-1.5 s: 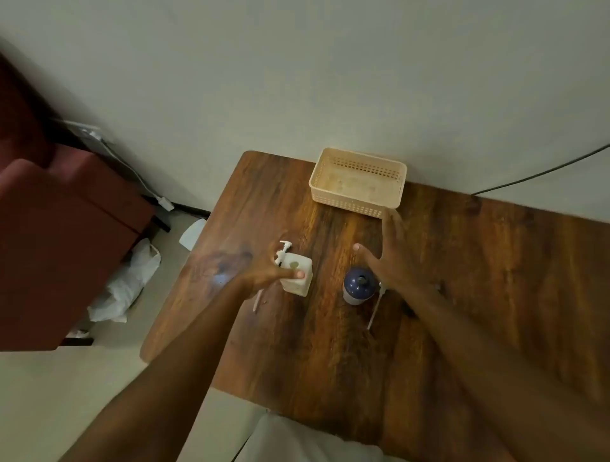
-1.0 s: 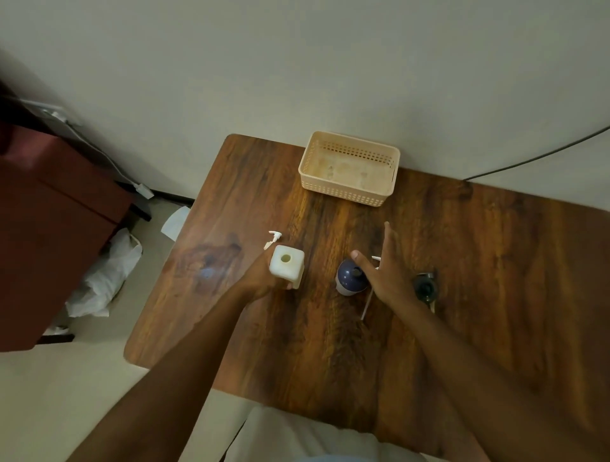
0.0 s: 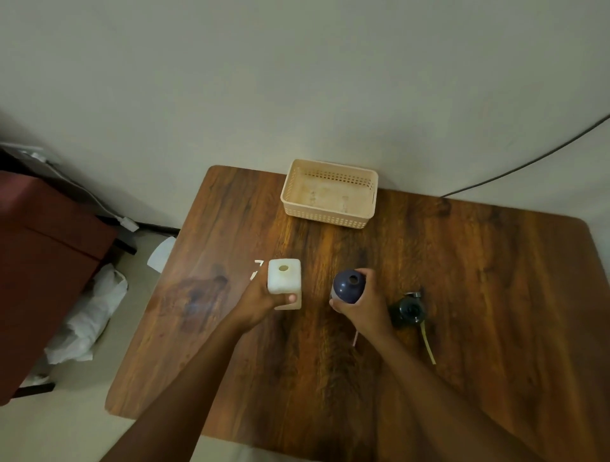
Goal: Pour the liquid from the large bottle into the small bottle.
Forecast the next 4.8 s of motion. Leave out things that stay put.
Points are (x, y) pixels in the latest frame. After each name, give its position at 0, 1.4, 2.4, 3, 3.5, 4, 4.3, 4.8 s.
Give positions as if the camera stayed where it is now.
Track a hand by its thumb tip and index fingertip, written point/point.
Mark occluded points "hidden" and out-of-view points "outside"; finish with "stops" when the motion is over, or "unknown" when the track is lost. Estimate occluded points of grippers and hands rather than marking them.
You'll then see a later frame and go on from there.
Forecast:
translucent white square soap bottle: (285, 283) (453, 154) (467, 143) (478, 107) (513, 82) (529, 69) (540, 63) (547, 53)
navy blue bottle with pale label: (347, 290) (573, 198) (574, 201) (594, 199) (603, 192) outside outside outside
left hand: (293, 297)/(287, 268) (471, 159)/(471, 75) (488, 157)/(490, 68) (495, 137)/(501, 28) (531, 120)/(541, 1) (551, 110)/outside (556, 107)/outside (562, 99)/outside
right hand: (329, 301)/(354, 270) (511, 214)/(523, 130) (499, 211)/(543, 134) (506, 202)/(567, 130) (517, 196)/(579, 120) (531, 194)/(593, 115) (570, 202)/(592, 115) (569, 195)/(606, 109)

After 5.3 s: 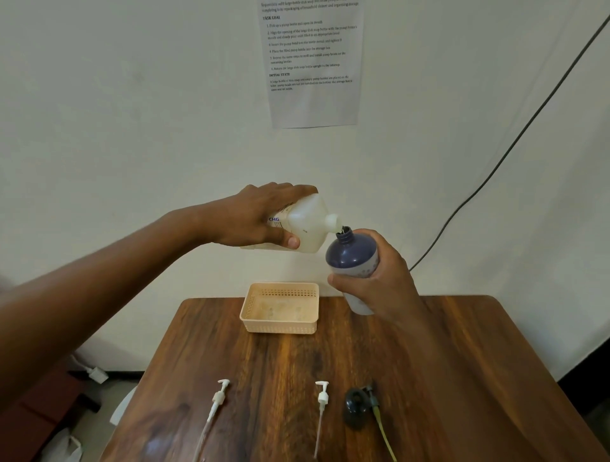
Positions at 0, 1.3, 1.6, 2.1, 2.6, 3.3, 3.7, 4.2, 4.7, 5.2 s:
translucent white square soap bottle: (293, 225) (293, 220) (293, 220) (293, 217) (294, 216) (294, 215) (294, 213) stops
left hand: (301, 239)/(314, 192) (302, 236)/(316, 188) (301, 236)/(317, 188) (301, 235)/(317, 187) (300, 233)/(318, 183) (300, 232)/(320, 184) (301, 232)/(320, 182) stops

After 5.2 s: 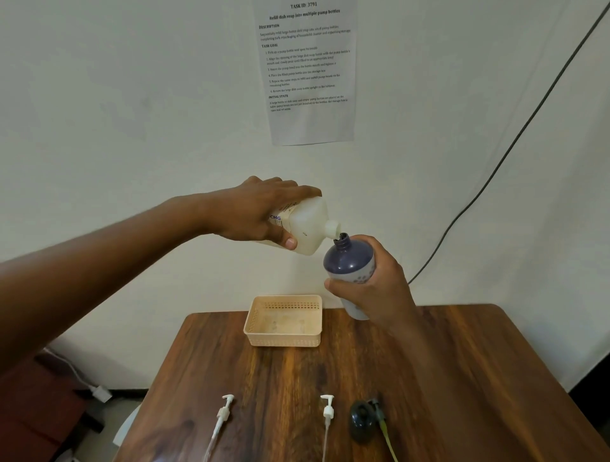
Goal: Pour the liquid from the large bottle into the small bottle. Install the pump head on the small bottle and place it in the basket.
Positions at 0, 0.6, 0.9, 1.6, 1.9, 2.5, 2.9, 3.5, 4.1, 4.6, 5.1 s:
translucent white square soap bottle: (293, 224) (293, 224) (292, 224) (281, 224) (265, 230) (244, 301) (235, 358) (229, 412) stops
navy blue bottle with pale label: (351, 274) (351, 275) (350, 274) (333, 258) (322, 256) (306, 294) (295, 327) (288, 342) (306, 338) (356, 339) (370, 345)
left hand: (298, 240)/(317, 192) (299, 241)/(318, 194) (299, 241)/(315, 194) (293, 230)/(296, 183) (279, 229)/(278, 189) (249, 307)/(244, 278) (233, 372)/(234, 337) (224, 433)/(222, 402) (237, 418)/(231, 372) (313, 379)/(299, 343) (335, 406)/(331, 394)
right hand: (326, 281)/(347, 240) (326, 280)/(347, 241) (325, 279)/(347, 239) (309, 259)/(331, 223) (297, 255)/(323, 220) (279, 303)/(304, 264) (271, 342)/(294, 301) (268, 357)/(289, 317) (286, 349)/(305, 315) (337, 346)/(358, 314) (350, 355)/(369, 322)

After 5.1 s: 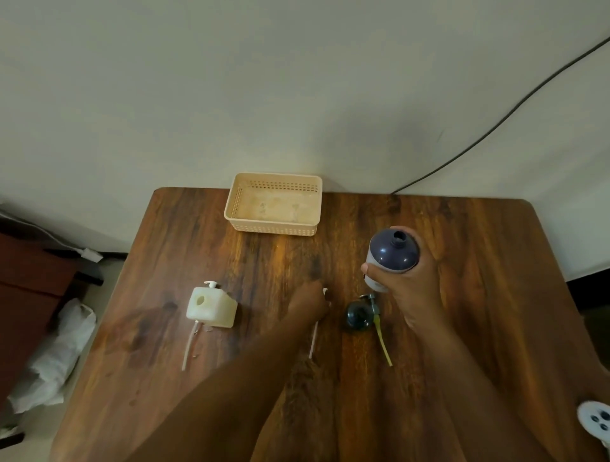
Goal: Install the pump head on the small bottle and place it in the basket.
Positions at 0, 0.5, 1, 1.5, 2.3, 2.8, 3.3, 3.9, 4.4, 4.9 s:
navy blue bottle with pale label: (391, 258) (376, 222) (393, 96) outside outside outside outside outside outside outside
white pump head with tube: (321, 307) (299, 260) (273, 117) hidden hidden hidden hidden hidden hidden hidden
left hand: (329, 302)/(326, 288) (304, 262)/(304, 251) (283, 118)/(280, 80) unknown
right hand: (362, 268)/(395, 228) (346, 233)/(374, 197) (345, 99)/(398, 30) outside outside outside outside outside unknown

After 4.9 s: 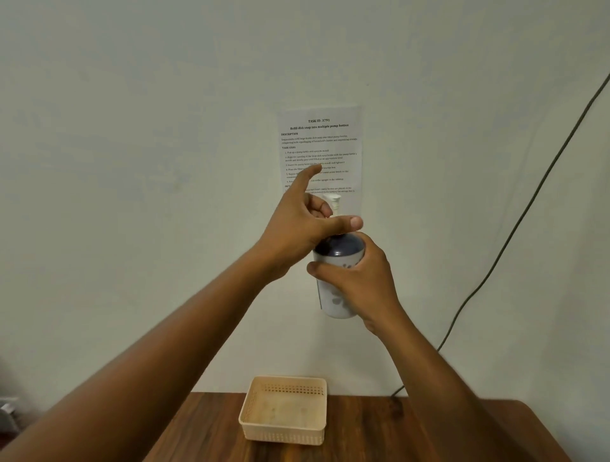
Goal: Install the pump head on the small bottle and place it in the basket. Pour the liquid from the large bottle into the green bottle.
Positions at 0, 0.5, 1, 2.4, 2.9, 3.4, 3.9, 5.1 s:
navy blue bottle with pale label: (338, 273) (339, 278) (338, 283) (270, 349) (264, 374) (261, 387) (261, 389) (262, 393)
white pump head with tube: (335, 210) (339, 216) (335, 222) (270, 323) (264, 354) (260, 373) stops
left hand: (356, 221)/(318, 165) (346, 232)/(338, 188) (344, 235)/(332, 246) (249, 343)/(238, 312) (244, 374)/(231, 345) (244, 386)/(234, 363) (244, 398)/(232, 373) outside
right hand: (310, 260)/(338, 233) (312, 266)/(338, 239) (306, 273)/(336, 244) (255, 356)/(269, 326) (253, 385)/(264, 357) (249, 397)/(264, 371) (251, 400)/(270, 373) outside/(279, 425)

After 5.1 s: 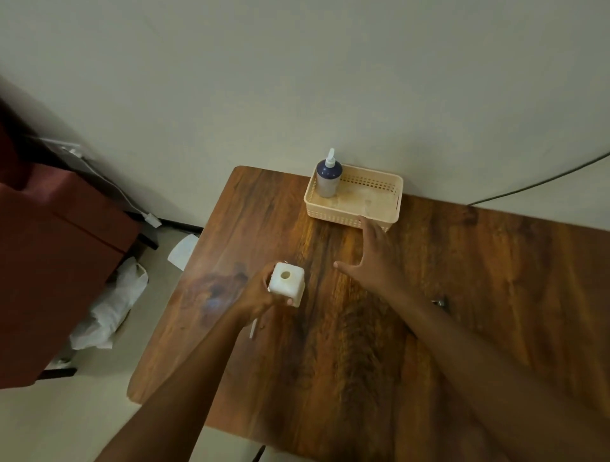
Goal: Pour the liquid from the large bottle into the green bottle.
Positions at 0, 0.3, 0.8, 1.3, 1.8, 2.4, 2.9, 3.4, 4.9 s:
translucent white square soap bottle: (287, 284) (298, 283) (351, 289) (358, 287) (364, 254) (427, 130) (502, 46) (521, 24) outside
dark green bottle: hidden (421, 322) (421, 322) (425, 319) (436, 274) (523, 149) (586, 87) (598, 90) outside
left hand: (292, 306)/(286, 272) (307, 302)/(300, 270) (366, 308)/(358, 273) (376, 309)/(364, 272) (389, 268)/(374, 230) (490, 112)/(463, 55) outside outside outside
right hand: (333, 263)/(363, 214) (360, 262)/(398, 212) (434, 309)/(476, 277) (410, 328)/(439, 306) (427, 278)/(453, 256) (516, 153)/(567, 103) (598, 92)/outside outside outside

